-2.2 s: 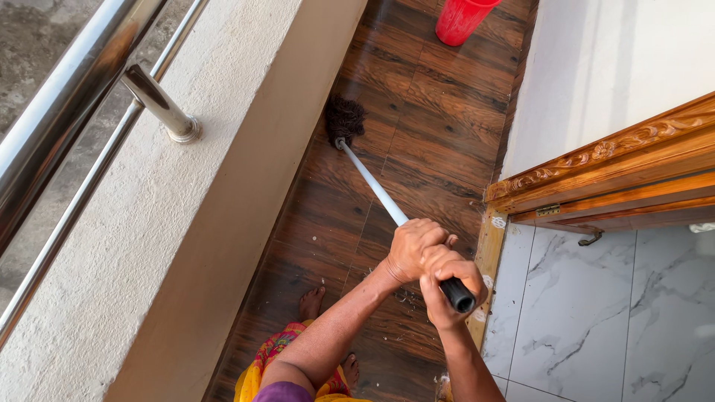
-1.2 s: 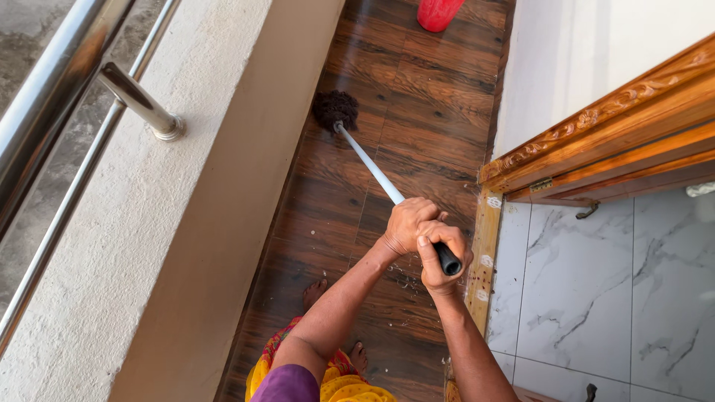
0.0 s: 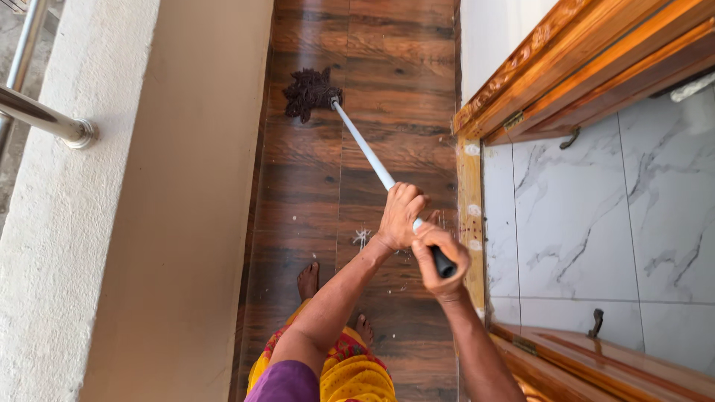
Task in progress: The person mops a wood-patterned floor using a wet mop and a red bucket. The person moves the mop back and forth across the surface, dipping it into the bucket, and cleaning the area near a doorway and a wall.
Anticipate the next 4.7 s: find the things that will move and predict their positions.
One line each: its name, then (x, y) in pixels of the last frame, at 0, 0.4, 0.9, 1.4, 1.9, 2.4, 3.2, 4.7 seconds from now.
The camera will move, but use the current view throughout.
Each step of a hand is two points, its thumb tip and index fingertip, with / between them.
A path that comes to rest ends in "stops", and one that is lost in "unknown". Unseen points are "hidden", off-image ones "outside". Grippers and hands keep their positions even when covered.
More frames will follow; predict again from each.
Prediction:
string mop with pale blue handle: (377, 165) (400, 219) (395, 208) (423, 211) (464, 252) (475, 251) (496, 310) (382, 114)
left hand: (434, 216)/(423, 209) (461, 257)/(446, 255) (444, 243)/(438, 234) (461, 260)/(463, 243) (508, 320)/(521, 301) (505, 323)/(520, 295) (528, 374)/(521, 367) (455, 136)/(448, 133)
right hand: (421, 243)/(425, 243) (482, 339)/(484, 339) (456, 324)/(455, 327) (471, 319)/(471, 320) outside (531, 389)/(528, 386) outside (548, 130)/(529, 139)

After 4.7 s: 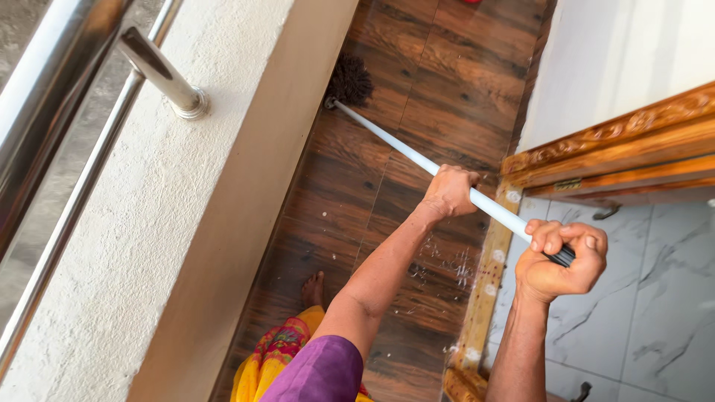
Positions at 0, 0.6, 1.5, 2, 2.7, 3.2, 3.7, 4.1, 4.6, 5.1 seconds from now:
string mop with pale blue handle: (419, 159) (377, 264) (337, 202) (321, 309) (318, 275) (323, 364) (332, 323) (349, 365) (353, 362) (374, 371)
left hand: (480, 200)/(474, 193) (451, 264)/(442, 268) (415, 208)/(401, 213) (392, 309)/(381, 312) (370, 286)/(363, 282) outside/(398, 397) (406, 366)/(388, 361) outside/(413, 394) outside/(419, 397) outside
right hand: (589, 242)/(565, 244) (570, 387)/(539, 378) (470, 331)/(456, 322) outside outside outside outside outside outside outside

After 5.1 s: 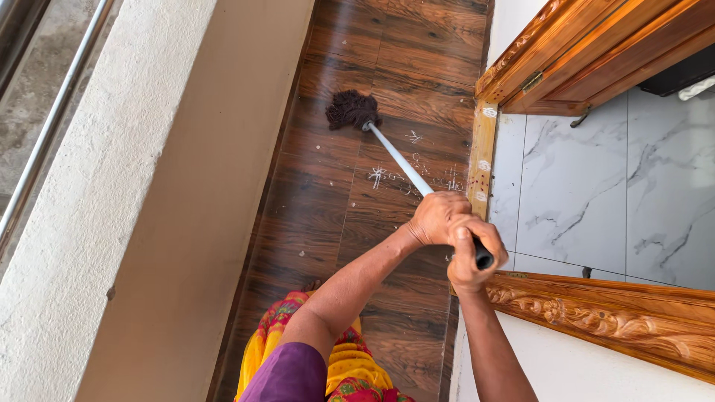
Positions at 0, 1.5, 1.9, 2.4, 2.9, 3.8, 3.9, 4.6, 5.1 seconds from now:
string mop with pale blue handle: (411, 173) (419, 191) (415, 170) (442, 198) (436, 161) (450, 194) (452, 196) (476, 197) (475, 206)
left hand: (473, 228)/(465, 217) (489, 253)/(477, 240) (474, 223)/(466, 211) (515, 277)/(505, 258) (480, 229)/(471, 219) (472, 252)/(472, 236) (476, 259)/(476, 235) (483, 264)/(485, 250) (500, 287)/(497, 270)
right hand: (462, 229)/(460, 228) (481, 257)/(481, 256) (453, 223)/(455, 221) (520, 268)/(520, 267) (463, 228)/(467, 225) (466, 276)/(470, 270) (468, 282)/(472, 277) (496, 277)/(501, 275) (498, 285)/(497, 283)

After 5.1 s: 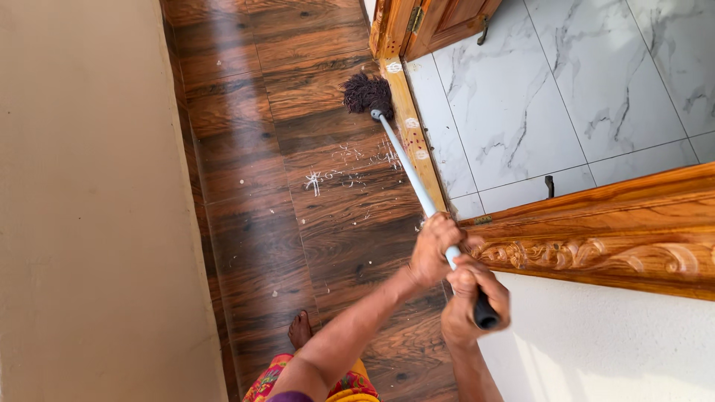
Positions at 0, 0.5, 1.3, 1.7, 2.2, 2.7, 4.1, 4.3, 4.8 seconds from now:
string mop with pale blue handle: (418, 186) (409, 158) (432, 165) (430, 164) (445, 200) (436, 167) (373, 192) (339, 166) (295, 160)
left hand: (474, 255)/(466, 239) (458, 219)/(450, 208) (495, 224)/(487, 217) (491, 219)/(479, 213) (516, 268)/(509, 252) (498, 225)/(491, 219) (501, 228)/(486, 225) (461, 189)/(444, 188) (402, 170)/(392, 165)
right hand: (466, 272)/(465, 269) (446, 222)/(453, 218) (492, 224)/(477, 235) (485, 227)/(471, 229) (530, 277)/(512, 280) (492, 227)/(487, 227) (577, 227)/(547, 237) (506, 186)/(486, 196) (419, 190)/(410, 194)

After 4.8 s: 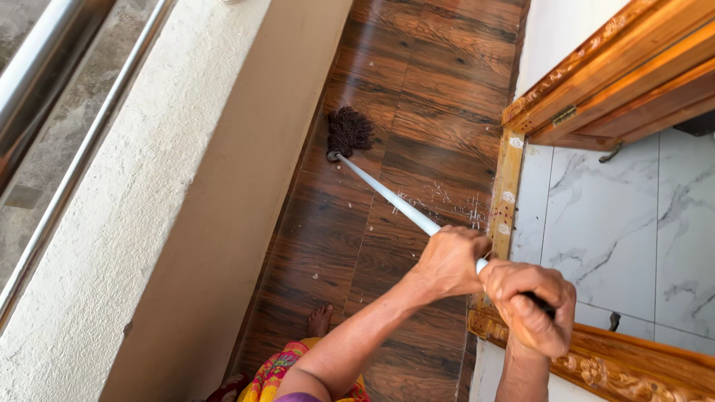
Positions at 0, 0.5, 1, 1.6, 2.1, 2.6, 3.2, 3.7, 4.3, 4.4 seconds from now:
string mop with pale blue handle: (407, 209) (387, 148) (405, 176) (372, 154) (403, 206) (394, 203) (384, 156) (369, 194) (360, 186) (363, 194)
left hand: (487, 263)/(478, 254) (452, 180)/(444, 179) (497, 191)/(480, 199) (453, 157)/(430, 166) (459, 220)/(450, 222) (446, 209)/(431, 218) (443, 162)/(432, 169) (415, 208)/(404, 216) (397, 200)/(387, 201) (401, 207)/(391, 209)
right hand: (526, 296)/(510, 294) (484, 200)/(476, 198) (624, 234)/(564, 225) (488, 187)/(479, 190) (530, 301)/(510, 288) (509, 309)/(496, 301) (516, 210)/(497, 219) (445, 294)/(434, 297) (410, 250)/(401, 257) (413, 268)/(405, 274)

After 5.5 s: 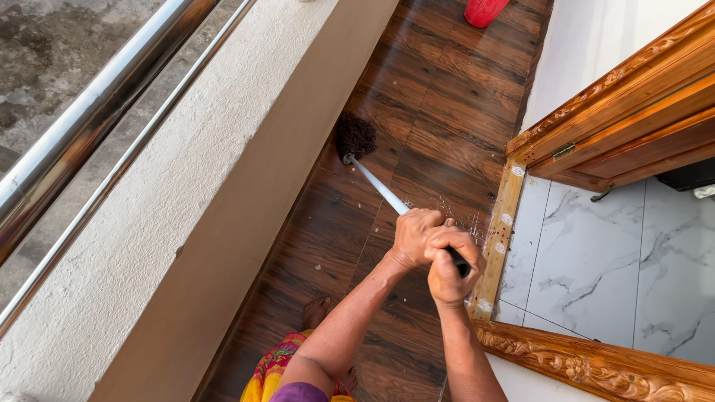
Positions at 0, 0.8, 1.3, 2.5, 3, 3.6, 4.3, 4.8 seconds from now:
string mop with pale blue handle: (392, 199) (384, 184) (372, 201) (366, 204) (364, 221) (358, 222) (348, 231) (328, 213)
left hand: (453, 224)/(434, 231) (431, 211)/(417, 217) (417, 230)/(404, 235) (411, 237)/(398, 241) (427, 264)/(410, 265) (423, 275)/(414, 275) (420, 279)/(411, 267) (380, 265)/(366, 263)
right hand: (442, 247)/(437, 245) (403, 227)/(409, 228) (397, 257)/(387, 263) (372, 262)/(370, 263) (391, 290)/(387, 293) (392, 301)/(387, 303) (405, 292)/(389, 295) (335, 286)/(333, 288)

